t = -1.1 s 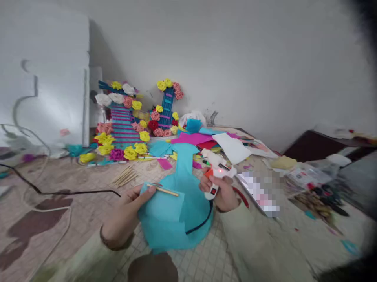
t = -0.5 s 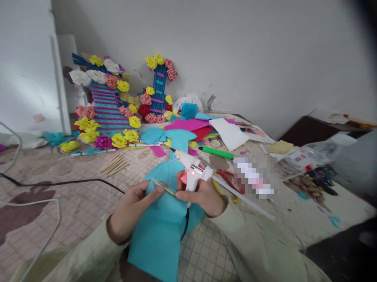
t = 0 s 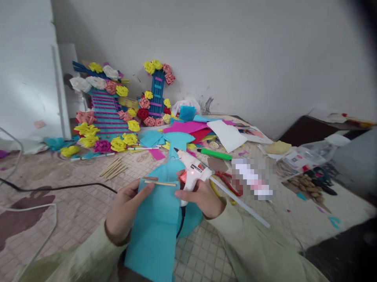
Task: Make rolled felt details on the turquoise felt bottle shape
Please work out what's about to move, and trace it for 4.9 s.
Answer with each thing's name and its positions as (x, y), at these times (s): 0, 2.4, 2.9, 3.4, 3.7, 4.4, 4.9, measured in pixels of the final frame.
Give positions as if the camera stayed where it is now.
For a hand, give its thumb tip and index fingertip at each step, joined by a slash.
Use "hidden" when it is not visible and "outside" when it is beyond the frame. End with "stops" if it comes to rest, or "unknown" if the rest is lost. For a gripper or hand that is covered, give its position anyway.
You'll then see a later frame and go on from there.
white hot glue gun: (193, 167) (206, 157) (203, 161) (207, 158) (221, 164) (200, 192) (201, 196)
turquoise felt strip: (154, 231) (165, 216) (165, 221) (134, 225) (133, 229) (131, 236) (133, 238)
short wooden stick: (160, 183) (177, 169) (172, 177) (152, 186) (154, 196) (153, 202) (158, 207)
left hand: (156, 185)/(157, 179) (148, 165)/(153, 154) (176, 180)/(175, 180) (154, 182)/(155, 190) (157, 193)/(156, 200) (154, 201)/(160, 195) (156, 202)/(161, 204)
right hand: (175, 195)/(178, 177) (191, 174)/(191, 165) (185, 181)/(186, 170) (198, 171)/(195, 170) (205, 173)/(201, 174) (194, 200)/(189, 195) (193, 201)/(188, 198)

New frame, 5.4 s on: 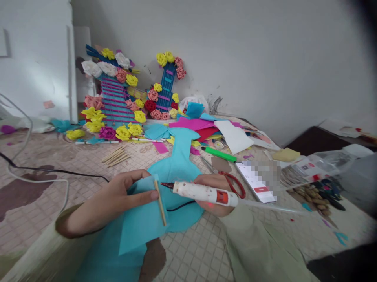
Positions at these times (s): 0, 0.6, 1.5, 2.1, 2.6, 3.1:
right hand: (196, 199)/(194, 197) (196, 198)/(196, 200) (197, 200)/(198, 199) (197, 199)/(202, 200) stops

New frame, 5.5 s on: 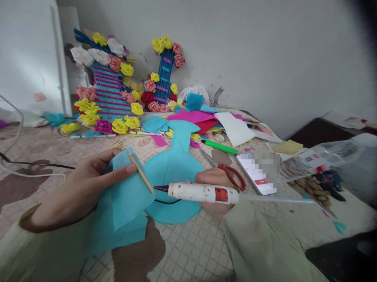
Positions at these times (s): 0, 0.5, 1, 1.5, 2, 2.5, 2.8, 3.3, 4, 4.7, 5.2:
white hot glue gun: hidden hidden (203, 166) (140, 113) (59, 142) (64, 151) stops
turquoise felt strip: (123, 202) (121, 202) (118, 209) (81, 281) (29, 268) (71, 234) (127, 208) (155, 204) (159, 206) (158, 208) (157, 209)
short wooden stick: (141, 173) (140, 172) (138, 180) (104, 274) (49, 266) (92, 198) (134, 163) (158, 166) (161, 169) (161, 171) (160, 172)
left hand: (139, 167)/(136, 162) (135, 168)/(135, 159) (137, 171)/(134, 164) (86, 262)/(100, 231) unknown

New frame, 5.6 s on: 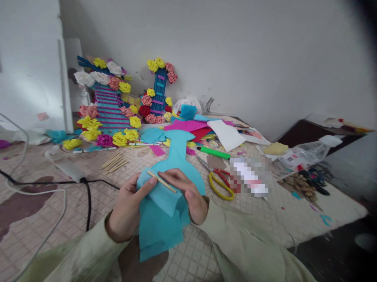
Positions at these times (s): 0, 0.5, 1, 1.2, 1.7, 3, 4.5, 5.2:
turquoise felt strip: (160, 213) (161, 214) (160, 214) (160, 214) (161, 214) (160, 211) (152, 233) (155, 209)
short wooden stick: (162, 182) (164, 183) (164, 185) (165, 186) (168, 189) (165, 185) (170, 226) (164, 191)
left hand: (159, 179)/(157, 176) (162, 180)/(158, 176) (162, 180)/(159, 178) (163, 181)/(161, 179) (165, 184)/(163, 180) (161, 182)/(158, 182) (169, 221)/(166, 214) (159, 183)/(160, 180)
right hand: (189, 191)/(158, 175) (187, 190)/(157, 175) (183, 194)/(157, 176) (184, 196)/(158, 178) (187, 187)/(158, 177) (171, 183)/(168, 191) unknown

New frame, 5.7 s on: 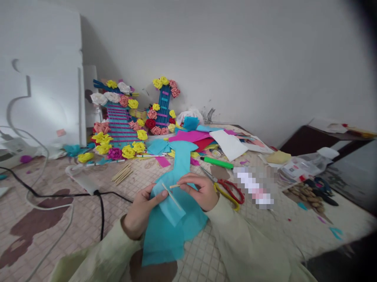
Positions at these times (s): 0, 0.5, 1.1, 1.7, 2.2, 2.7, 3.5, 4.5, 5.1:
short wooden stick: (173, 197) (176, 203) (172, 198) (169, 195) (168, 192) (165, 189) (163, 186) (167, 196) (166, 187)
short wooden stick: (178, 186) (177, 187) (176, 191) (175, 191) (175, 192) (175, 193) (177, 192) (139, 161) hidden
left hand: (170, 192)/(170, 189) (173, 197)/(171, 196) (171, 192)/(170, 190) (169, 190)/(169, 186) (168, 189)/(165, 186) (165, 186)/(161, 186) (164, 184)/(159, 183) (163, 190)/(161, 190) (161, 184)/(159, 184)
right hand: (181, 186)/(176, 186) (181, 187)/(175, 187) (180, 190)/(175, 190) (180, 191)/(175, 191) (179, 191)/(175, 192) (179, 192)/(175, 193) (180, 191)/(175, 192) (145, 166)/(142, 163) (163, 178)/(165, 187)

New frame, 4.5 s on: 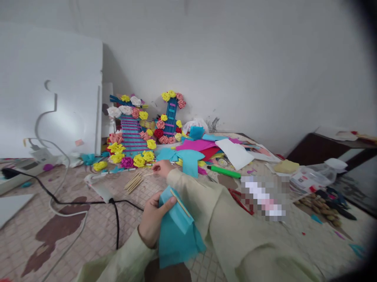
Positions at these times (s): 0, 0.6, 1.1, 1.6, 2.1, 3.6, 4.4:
turquoise felt strip: (177, 226) (178, 222) (180, 223) (183, 225) (184, 228) (185, 230) (185, 232)
short wooden stick: (181, 205) (178, 196) (179, 197) (181, 196) (181, 200) stops
left hand: (177, 199)/(175, 198) (175, 193)/(172, 193) (179, 196)/(176, 194) (180, 200)/(177, 194) (179, 203)/(179, 197) (179, 205)/(178, 200) (183, 206)/(181, 200)
right hand: (155, 174)/(152, 172) (176, 187)/(177, 196) (182, 204)/(182, 205) (190, 199)/(186, 200) (192, 204)/(188, 204) (193, 201)/(189, 200) (192, 200)/(189, 201)

